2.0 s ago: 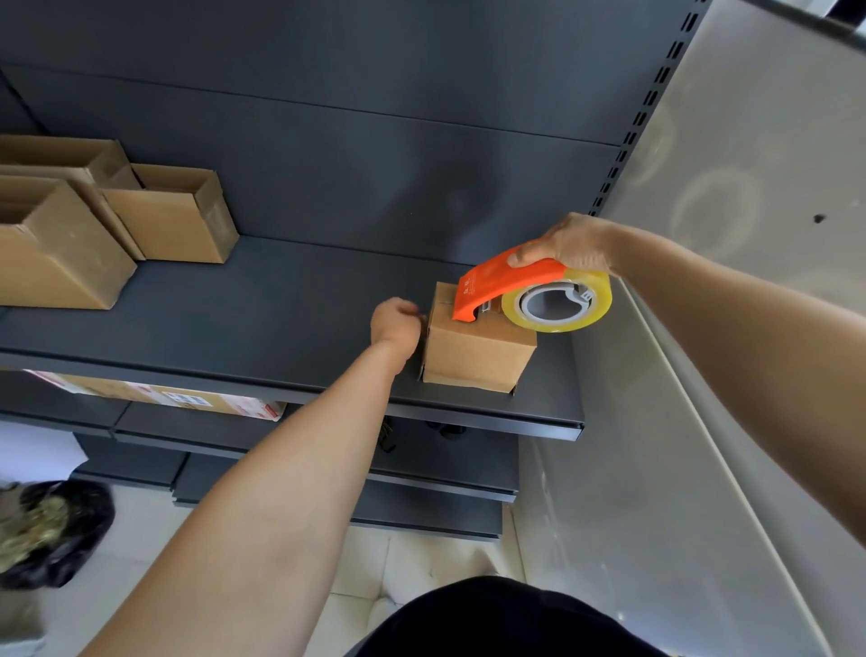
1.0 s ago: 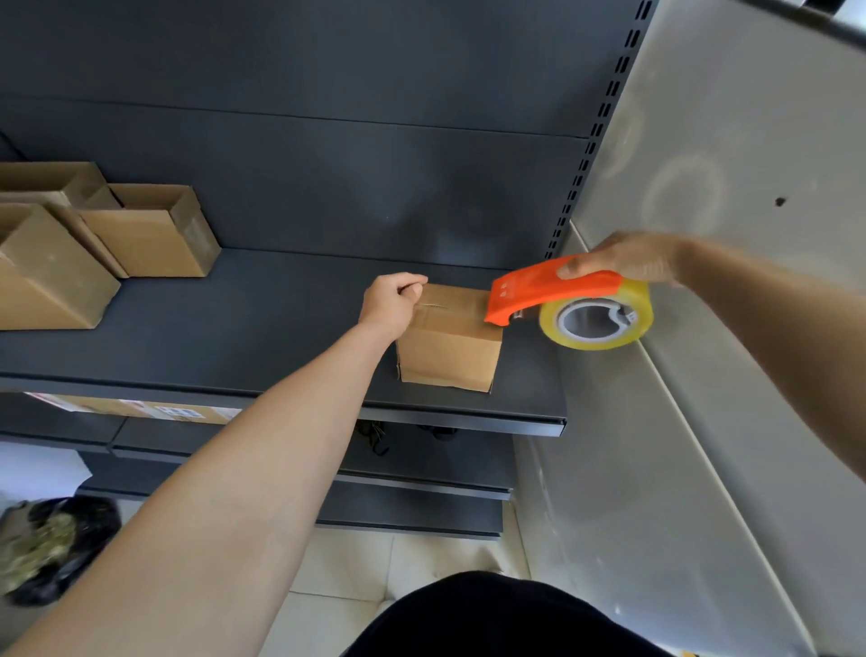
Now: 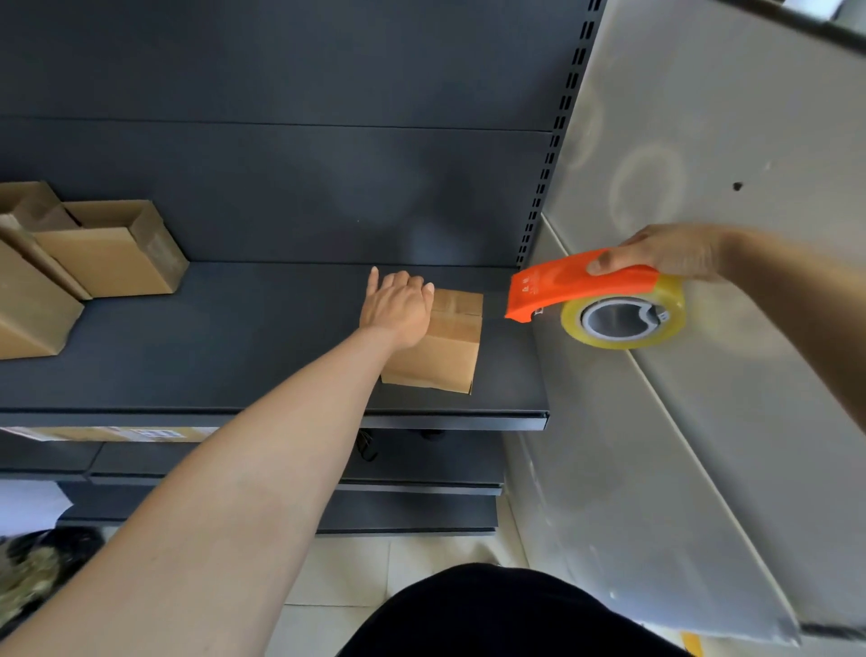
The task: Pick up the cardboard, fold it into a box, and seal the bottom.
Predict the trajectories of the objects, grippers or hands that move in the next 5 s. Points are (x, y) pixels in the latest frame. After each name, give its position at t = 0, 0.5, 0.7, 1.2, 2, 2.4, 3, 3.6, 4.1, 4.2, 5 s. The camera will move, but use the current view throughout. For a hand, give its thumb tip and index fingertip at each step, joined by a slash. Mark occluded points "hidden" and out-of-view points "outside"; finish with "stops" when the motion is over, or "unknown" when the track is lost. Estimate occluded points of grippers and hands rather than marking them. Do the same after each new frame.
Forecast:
orange tape dispenser with tape roll: (598, 297) (592, 324) (589, 359) (516, 296) (487, 307) (500, 297) stops
small cardboard box: (436, 341) (432, 339) (428, 335) (432, 339) (430, 339) (430, 341) (423, 336) (423, 335) (420, 336) (418, 339) (341, 327)
left hand: (422, 280)/(416, 287) (420, 281)/(414, 284) (412, 278)/(406, 277) (422, 280)/(414, 277) (422, 281)/(414, 277) (423, 281)/(414, 281) (407, 279)/(383, 252) (396, 278)/(383, 297) (374, 279)/(380, 300) (374, 280)/(384, 303) (284, 344)/(289, 308)
right hand: (587, 276)/(595, 292) (560, 305)/(593, 306) (549, 351)/(584, 341) (514, 283)/(540, 292) (518, 267)/(509, 274) (470, 301)/(459, 300) (470, 305)/(452, 310) (475, 308)/(458, 313) (474, 305)/(456, 310) (471, 298)/(453, 311) (388, 303)/(376, 311)

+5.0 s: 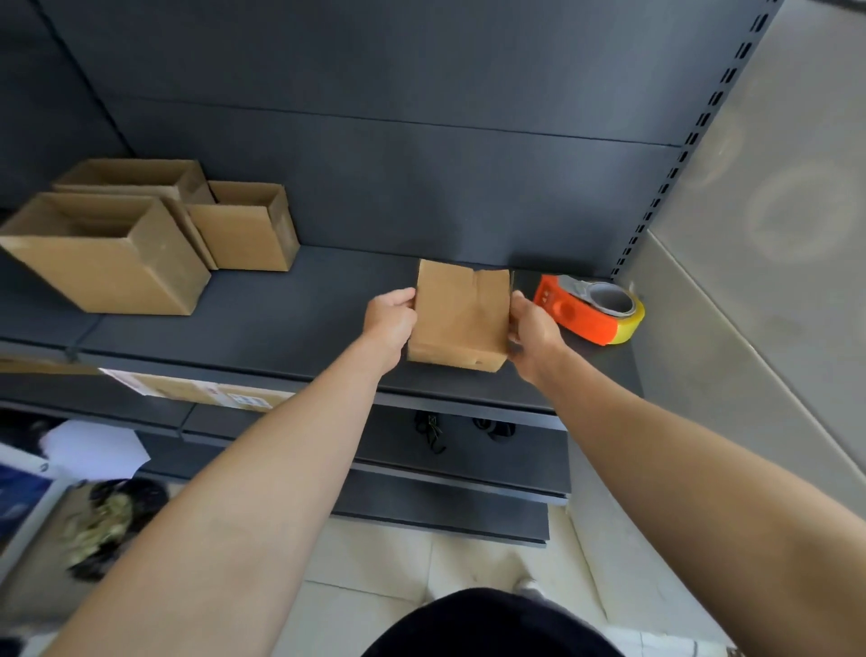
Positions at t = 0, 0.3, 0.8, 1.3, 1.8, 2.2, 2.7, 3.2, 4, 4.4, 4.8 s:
small cardboard box: (460, 316) (431, 302) (312, 279) (249, 268) (216, 261) hidden hidden hidden hidden hidden hidden
left hand: (407, 326)/(409, 293) (380, 317)/(381, 292) (262, 297)/(255, 290) (187, 273)/(187, 265) (104, 257)/(110, 238) outside unknown
right hand: (512, 297)/(494, 304) (498, 279)/(467, 304) (343, 247)/(335, 261) (248, 249)/(238, 261) (151, 245)/(174, 219) outside unknown

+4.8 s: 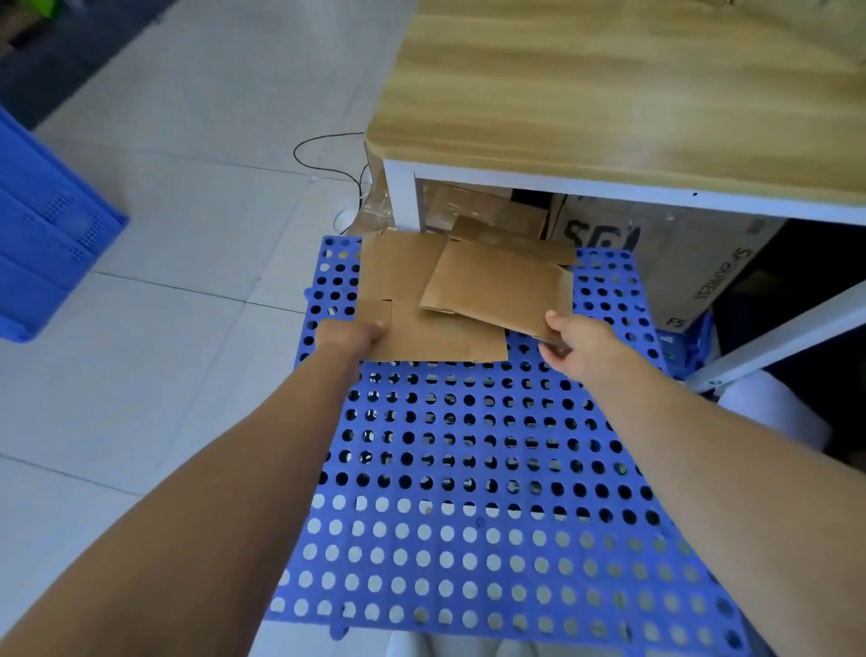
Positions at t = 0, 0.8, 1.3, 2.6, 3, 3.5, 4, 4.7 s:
foldable cardboard box: (499, 282) outside hidden hidden hidden hidden hidden hidden
flattened cardboard box: (413, 303) (504, 136) hidden hidden hidden hidden hidden hidden
left hand: (386, 324)/(361, 333) outside/(363, 31) unknown
right hand: (541, 316)/(548, 321) outside unknown

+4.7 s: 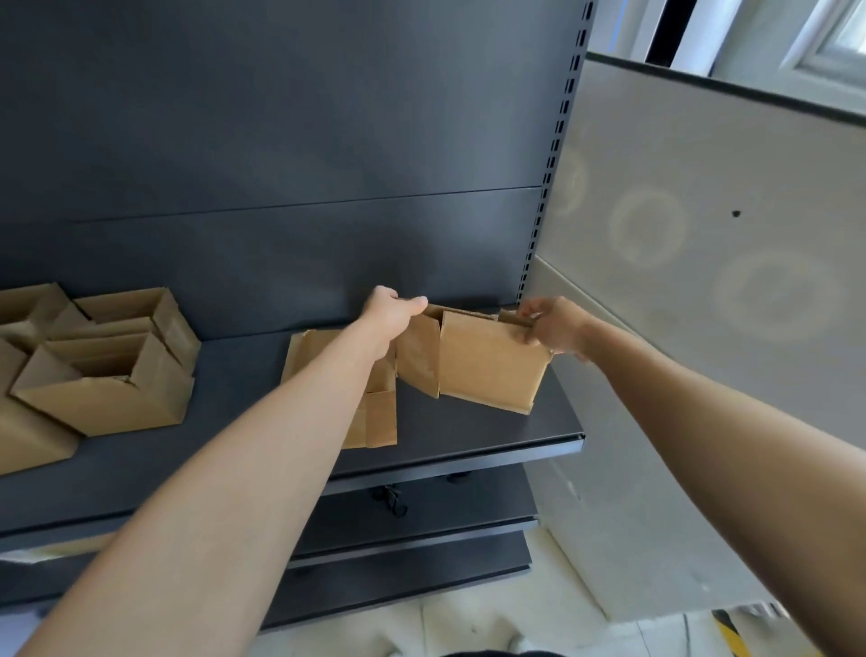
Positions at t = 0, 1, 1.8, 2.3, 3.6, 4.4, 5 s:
left hand: (424, 298)/(392, 290) (451, 311)/(376, 292) (427, 339)/(403, 302) (436, 331)/(409, 296) (448, 350)/(419, 310) (442, 316)/(419, 308) (448, 344)/(410, 303)
right hand: (525, 339)/(510, 321) (480, 316)/(503, 331) (505, 287)/(523, 306) (501, 287)/(516, 314) (529, 317)/(515, 322) (510, 332)/(507, 345) (505, 285)/(497, 331)

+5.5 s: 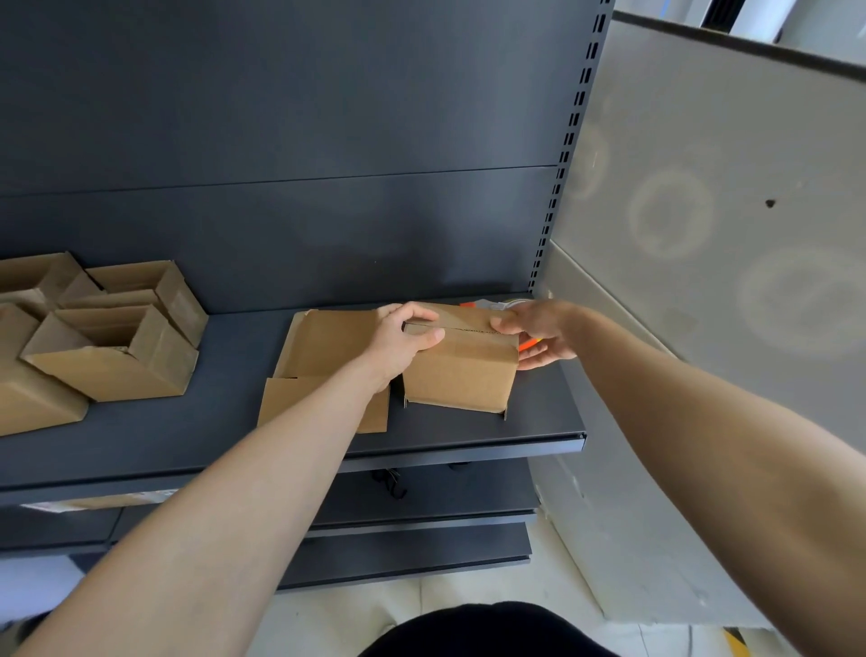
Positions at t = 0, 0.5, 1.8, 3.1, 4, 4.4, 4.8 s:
orange tape dispenser with tape roll: (522, 336) (522, 336) (544, 246) (500, 309) (485, 315) (500, 309) (506, 313)
foldable cardboard box: (460, 359) (459, 358) (466, 358) (463, 369) (478, 373) stops
left hand: (444, 331)/(440, 320) (463, 319)/(453, 322) (441, 316)/(461, 321) (440, 311)/(443, 311) (396, 321)/(388, 336) (428, 314)/(415, 319) (424, 320)/(426, 325)
right hand: (489, 328)/(490, 330) (497, 305)/(495, 326) (527, 211)/(529, 242) (483, 259)/(516, 279) (484, 274)/(513, 270) (499, 271)/(523, 278) (503, 270)/(523, 275)

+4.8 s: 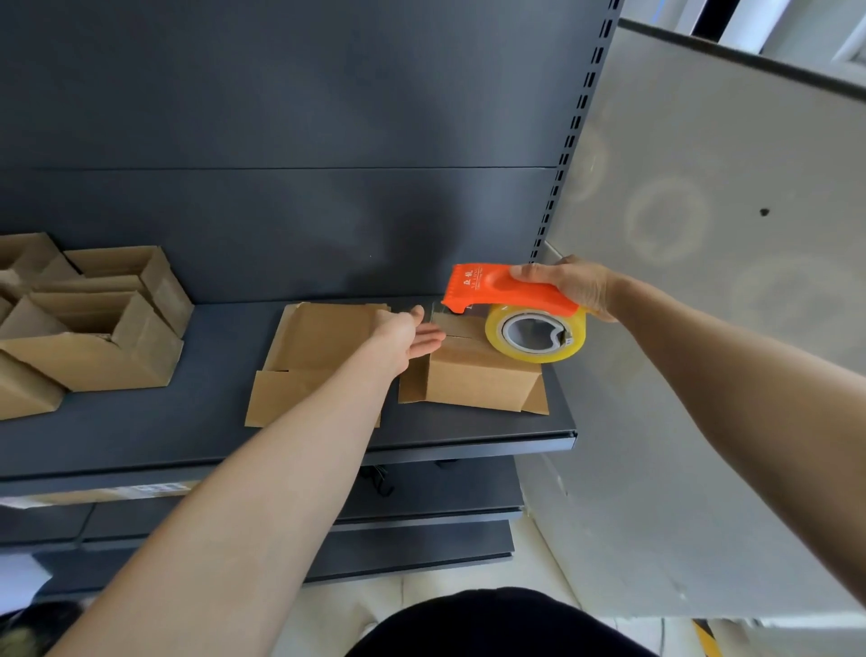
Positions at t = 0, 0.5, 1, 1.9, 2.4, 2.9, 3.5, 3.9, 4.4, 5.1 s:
orange tape dispenser with tape roll: (518, 309) (536, 327) (525, 324) (520, 324) (522, 324) (522, 322) (530, 322) (634, 314) (676, 329) (613, 352)
left hand: (423, 316)/(424, 321) (424, 325)/(407, 324) (413, 329)/(405, 331) (432, 341)/(426, 362) (424, 358)/(414, 366) (444, 315)/(450, 307) (455, 325)/(462, 314) stops
right hand: (506, 268)/(523, 274) (506, 290)/(533, 294) (487, 294)/(519, 297) (483, 297)/(517, 298) (483, 295)/(517, 291) (487, 289)/(514, 283) (506, 295)/(523, 297) (611, 290)/(628, 303) (646, 306)/(669, 315) (570, 343)/(601, 334)

